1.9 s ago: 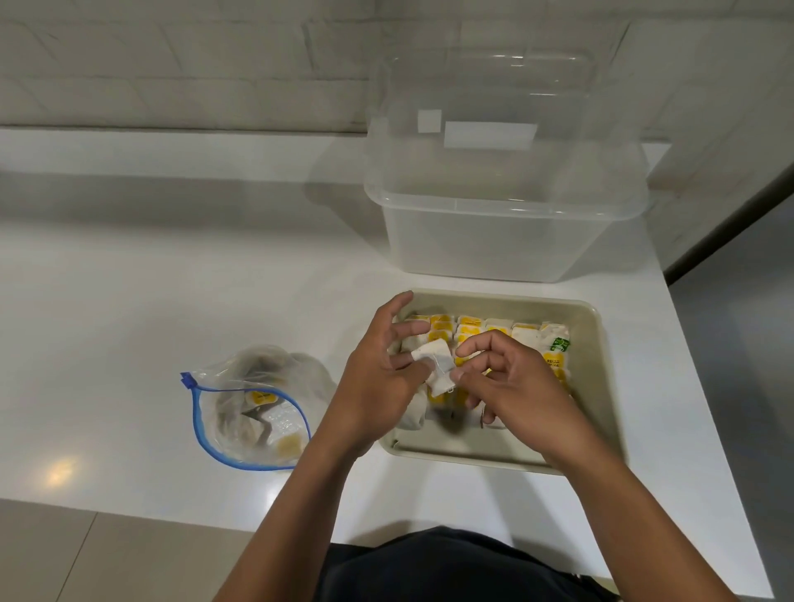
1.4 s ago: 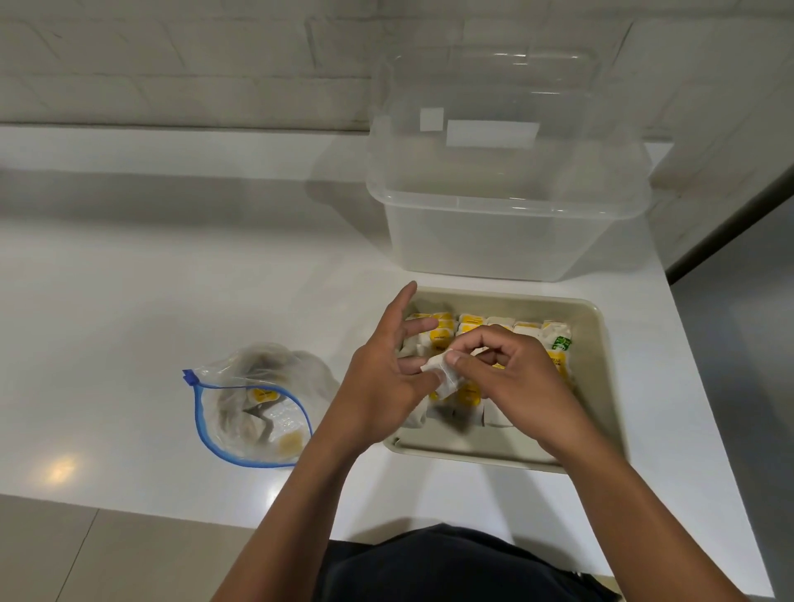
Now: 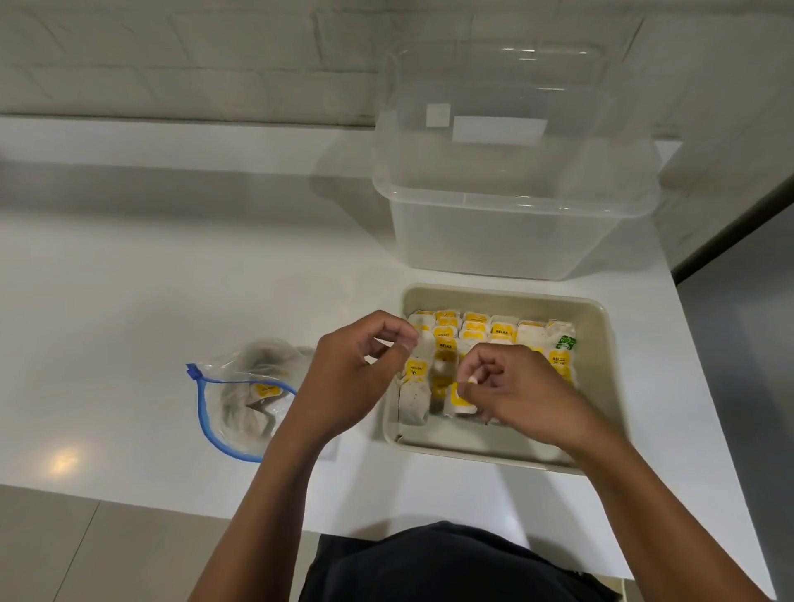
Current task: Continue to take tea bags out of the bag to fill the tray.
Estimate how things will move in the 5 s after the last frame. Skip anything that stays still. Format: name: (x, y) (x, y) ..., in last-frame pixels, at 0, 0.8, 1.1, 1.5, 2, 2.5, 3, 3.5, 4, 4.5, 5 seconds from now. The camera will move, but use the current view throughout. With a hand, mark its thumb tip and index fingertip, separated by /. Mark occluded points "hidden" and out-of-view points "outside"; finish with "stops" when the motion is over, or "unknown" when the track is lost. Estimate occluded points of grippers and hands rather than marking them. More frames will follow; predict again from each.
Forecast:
clear zip bag with blue seal: (251, 400) (251, 400) (251, 400) (251, 400) (251, 400) (244, 381) (249, 385) (242, 391) (252, 402) stops
tea bag with yellow tag: (459, 398) (444, 419) (444, 416) (443, 409) stops
tea bag with yellow tag: hidden hidden hidden hidden hidden hidden hidden (236, 399) (231, 420) (247, 417) (354, 384)
tea bag with yellow tag: hidden hidden hidden hidden hidden hidden hidden (228, 395) (222, 378) (204, 373) (290, 352)
left hand: (407, 342)/(416, 342) (395, 355)/(407, 347) (396, 355)/(407, 347) (378, 368)/(387, 362) (241, 417)/(257, 399) (243, 396)/(205, 381) (220, 396)/(213, 365) (216, 391)/(206, 358) (213, 378)/(213, 349) (203, 368)/(208, 373) (287, 343)/(299, 343)
right hand: (459, 387)/(459, 384) (439, 396)/(434, 392) (443, 394)/(441, 393) (408, 374)/(409, 379) (261, 414)/(250, 408) (267, 401)/(265, 380) (260, 389)/(257, 389) (250, 387)/(246, 382) (242, 390)/(238, 404) (271, 398)/(270, 387) (390, 383)/(360, 365)

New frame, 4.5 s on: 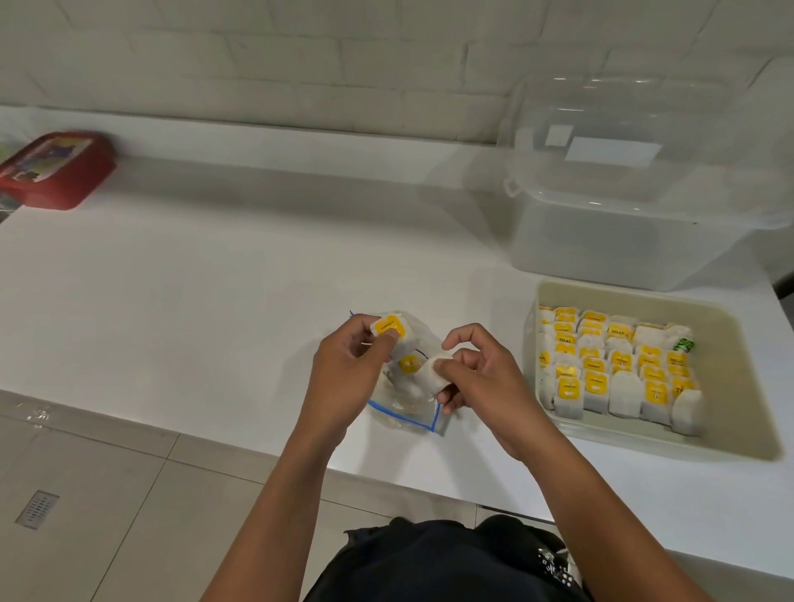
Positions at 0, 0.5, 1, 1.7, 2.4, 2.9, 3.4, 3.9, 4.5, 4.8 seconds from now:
tea bag with yellow tag: (432, 374) (530, 350) (630, 374) (604, 404) stops
tea bag with yellow tag: (393, 333) (473, 320) (615, 355) (589, 332) (614, 355) (640, 393) (636, 414) (630, 405) stops
left hand: (392, 329)/(398, 333) (472, 311)/(483, 313) (621, 346)/(622, 342) (592, 321)/(587, 318) (617, 349)/(611, 350) (629, 362)/(632, 357) (611, 338)/(618, 336) (613, 339)/(620, 337) (607, 340)/(616, 338) (498, 348)/(507, 346)
right hand: (440, 363)/(442, 352) (556, 356)/(536, 336) (636, 372)/(645, 375) (607, 396)/(618, 400) (638, 362)/(618, 341) (655, 385)/(655, 389) (648, 397)/(651, 406) (644, 387)/(644, 395) (633, 350)/(631, 358) (512, 355)/(508, 357)

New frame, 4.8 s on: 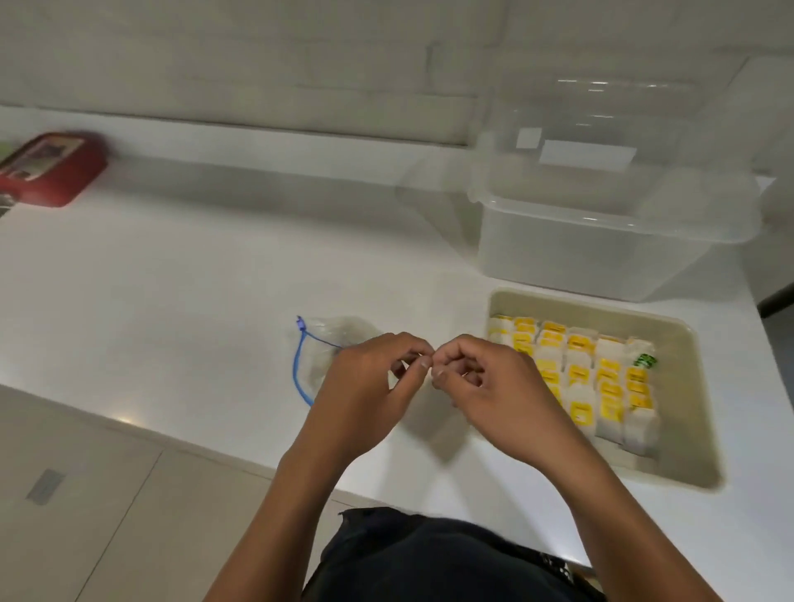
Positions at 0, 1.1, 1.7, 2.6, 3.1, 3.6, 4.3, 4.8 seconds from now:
clear zip bag with blue seal: (323, 351) (343, 363) (337, 366) (346, 386) stops
white tea bag: hidden hidden (336, 372) (339, 359) (338, 382) (366, 371) (464, 375) (596, 382)
tea bag with yellow tag: hidden hidden hidden (321, 385) (330, 370) (348, 372) (446, 370) (553, 367)
left hand: (424, 361)/(434, 359) (308, 373)/(308, 353) (314, 372)/(310, 350) (306, 357)/(300, 349) (332, 377)/(347, 370) (347, 367)/(352, 346) (439, 357)/(446, 352) (533, 353)/(556, 357)
right hand: (437, 369)/(431, 370) (339, 370)/(342, 363) (337, 377)/(337, 386) (350, 366)/(338, 365) (359, 371)/(334, 380) (378, 369)/(365, 338) (473, 371)/(473, 370) (615, 383)/(617, 386)

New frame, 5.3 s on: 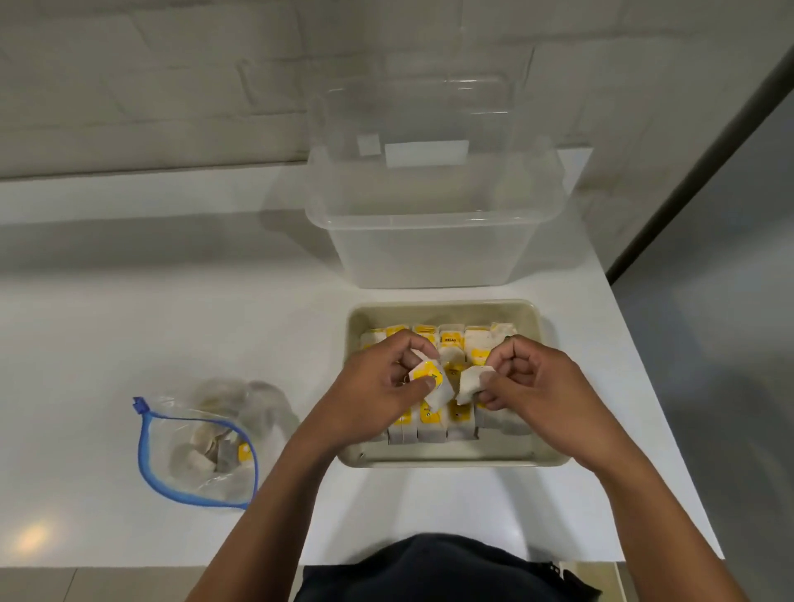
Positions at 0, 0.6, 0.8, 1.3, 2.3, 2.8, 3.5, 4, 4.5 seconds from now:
white tea bag: (473, 382) (486, 429) (489, 429) (485, 421) hidden hidden (486, 422) stops
tea bag with yellow tag: (432, 381) (442, 387) (437, 387) (433, 387) (520, 432) (521, 426) (514, 429) (513, 425) (511, 421)
left hand: (432, 380)/(436, 360) (440, 386)/(440, 380) (435, 385)/(437, 382) (431, 384)/(435, 380) (519, 423)/(509, 419) (525, 408)/(507, 403) (488, 385)/(484, 383) (468, 393)/(476, 387) (434, 361)/(428, 362)
right hand: (486, 379)/(490, 377) (502, 412)/(487, 417) (501, 406)/(492, 404) (503, 400)/(492, 388) (526, 371)/(516, 363) (520, 364)/(514, 358) (523, 409)/(509, 407) (529, 422)/(515, 431) (467, 348)/(444, 344)

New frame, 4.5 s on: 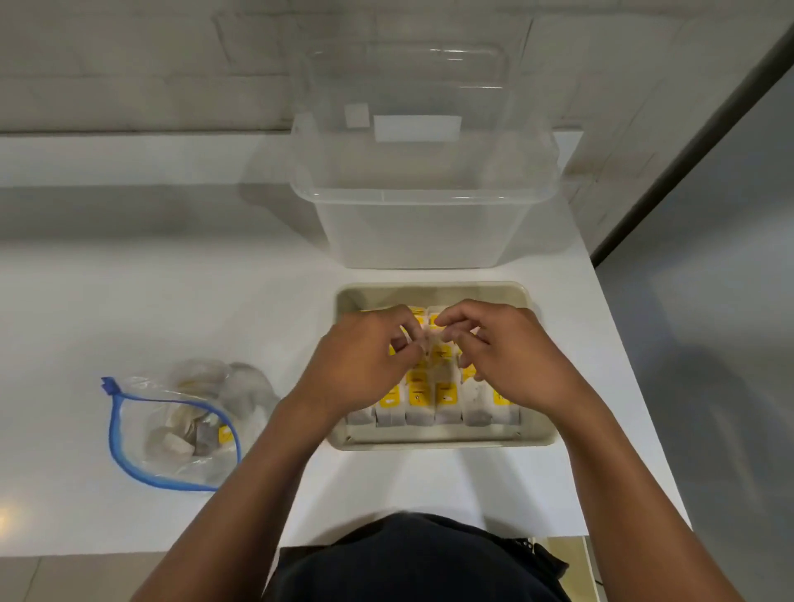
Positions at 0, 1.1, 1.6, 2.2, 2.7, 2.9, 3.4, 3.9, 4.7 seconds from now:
clear zip bag with blue seal: (181, 427) (172, 422) (187, 419) (167, 454) stops
tea bag with yellow tag: hidden hidden hidden (105, 466) (75, 474) (82, 470) (80, 457) (70, 471) (98, 450)
white tea bag: hidden hidden hidden hidden hidden hidden (107, 450) (113, 439) (142, 435)
left hand: (426, 342)/(419, 343) (172, 436)/(112, 430) (132, 449)/(134, 437) (108, 434)/(52, 405) (111, 436)/(147, 425) (125, 441)/(147, 440) (120, 441)/(116, 418) (129, 452)/(132, 416) (132, 425)/(137, 438)
right hand: (459, 329)/(436, 325) (205, 447)/(191, 443) (202, 431)/(202, 425) (158, 434)/(150, 428) (150, 426)/(134, 421) (147, 426)/(132, 418) (161, 433)/(138, 422) (122, 467)/(110, 440) (161, 423)/(157, 429)

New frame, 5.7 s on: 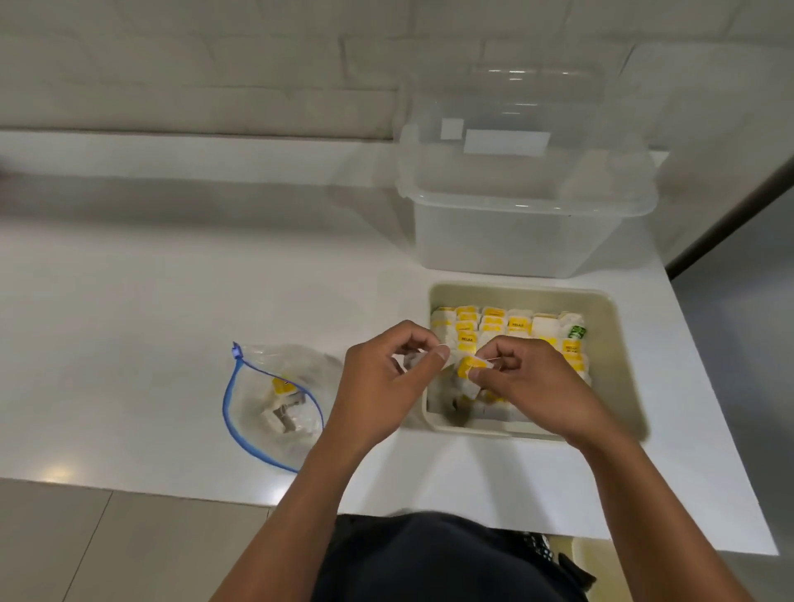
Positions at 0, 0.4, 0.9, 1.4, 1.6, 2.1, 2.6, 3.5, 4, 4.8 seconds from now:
tea bag with yellow tag: (470, 374) (449, 403) (442, 402) (443, 403) (443, 403) (443, 403) (443, 403) (443, 403) (443, 403) hidden
white tea bag: (428, 357) (444, 345) (443, 343) (466, 353) (472, 358) (475, 412) (470, 407) stops
left hand: (442, 349)/(441, 355) (436, 336)/(439, 340) (436, 332)/(436, 335) (458, 338)/(460, 344) (463, 344)/(465, 352) (436, 348)/(442, 346) (438, 349)/(443, 346) (428, 358)/(435, 351) (300, 399)/(309, 398) (262, 421)/(270, 403)
right hand: (467, 371)/(474, 370) (447, 401)/(454, 401) (454, 386)/(453, 387) (484, 365)/(468, 335) (478, 355)/(476, 354) (478, 402)/(480, 406) (474, 390)/(480, 393) (453, 354)/(452, 363) (320, 405)/(310, 408) (290, 396)/(291, 379)

